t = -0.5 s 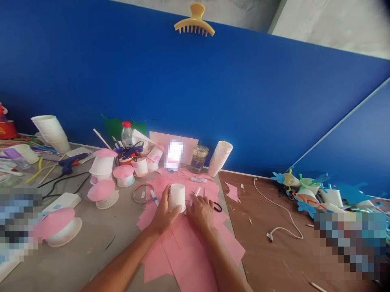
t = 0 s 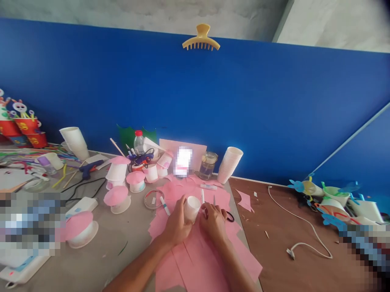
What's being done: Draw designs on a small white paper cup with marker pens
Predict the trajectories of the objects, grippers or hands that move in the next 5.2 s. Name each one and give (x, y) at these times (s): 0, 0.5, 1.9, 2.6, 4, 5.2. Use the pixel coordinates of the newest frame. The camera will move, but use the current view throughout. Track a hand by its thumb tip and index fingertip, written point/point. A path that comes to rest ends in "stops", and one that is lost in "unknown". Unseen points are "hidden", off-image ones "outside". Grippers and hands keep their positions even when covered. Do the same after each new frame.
white marker with purple band: (204, 203) (216, 194) (181, 206) (180, 202) (183, 208) (176, 203)
left hand: (188, 220)/(187, 195) (190, 223)/(195, 202) (180, 198)/(185, 210) (182, 199)/(184, 211) (181, 200)/(183, 208) (176, 196)/(182, 202)
right hand: (205, 212)/(201, 210) (216, 200)/(211, 200) (185, 214)/(179, 227) (183, 219)/(180, 223) (185, 213)/(175, 230) (188, 214)/(184, 218)

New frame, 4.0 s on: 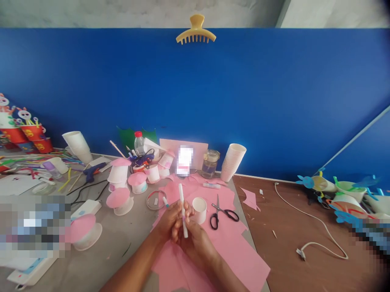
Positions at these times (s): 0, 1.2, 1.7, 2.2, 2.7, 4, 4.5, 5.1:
small white paper cup: (199, 210) (199, 210) (199, 210) (196, 209) (193, 205) (187, 201) stops
white marker with purple band: (183, 210) (178, 204) (193, 219) (227, 198) (218, 200) (214, 232) stops
left hand: (182, 200)/(185, 209) (177, 197)/(183, 203) (193, 221)/(194, 229) (192, 208)/(188, 195) (196, 213)/(196, 198) (188, 205)/(190, 197) stops
right hand: (186, 215)/(177, 232) (190, 215)/(186, 219) (194, 213)/(190, 215) (225, 198)/(224, 191) (217, 204)/(215, 195) (201, 216)/(198, 214) stops

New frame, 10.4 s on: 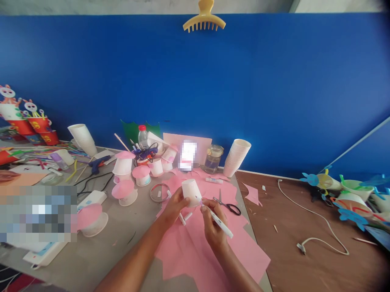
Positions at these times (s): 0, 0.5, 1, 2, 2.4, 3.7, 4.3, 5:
white marker with purple band: (218, 221) (219, 219) (218, 218) (215, 217) (220, 213) (216, 218) stops

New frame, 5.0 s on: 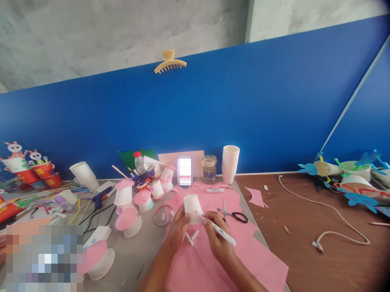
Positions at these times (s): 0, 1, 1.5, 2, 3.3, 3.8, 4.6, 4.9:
white marker with purple band: (219, 230) (221, 227) (221, 228) (221, 228) (224, 228) (218, 236) stops

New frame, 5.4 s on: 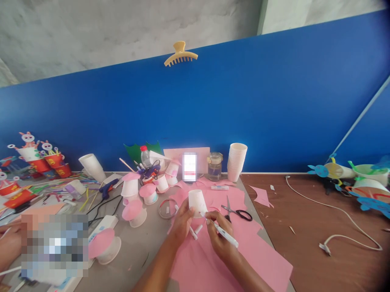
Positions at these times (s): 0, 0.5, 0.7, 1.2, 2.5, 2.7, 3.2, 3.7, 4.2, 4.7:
right hand: (210, 220)/(205, 220) (210, 219)/(206, 218) (212, 219)/(207, 218) (212, 219)/(207, 218) (212, 218)/(207, 217) (213, 217)/(208, 217) (212, 217)/(207, 217) (214, 215)/(210, 214) (213, 216)/(208, 212) (212, 218)/(207, 217)

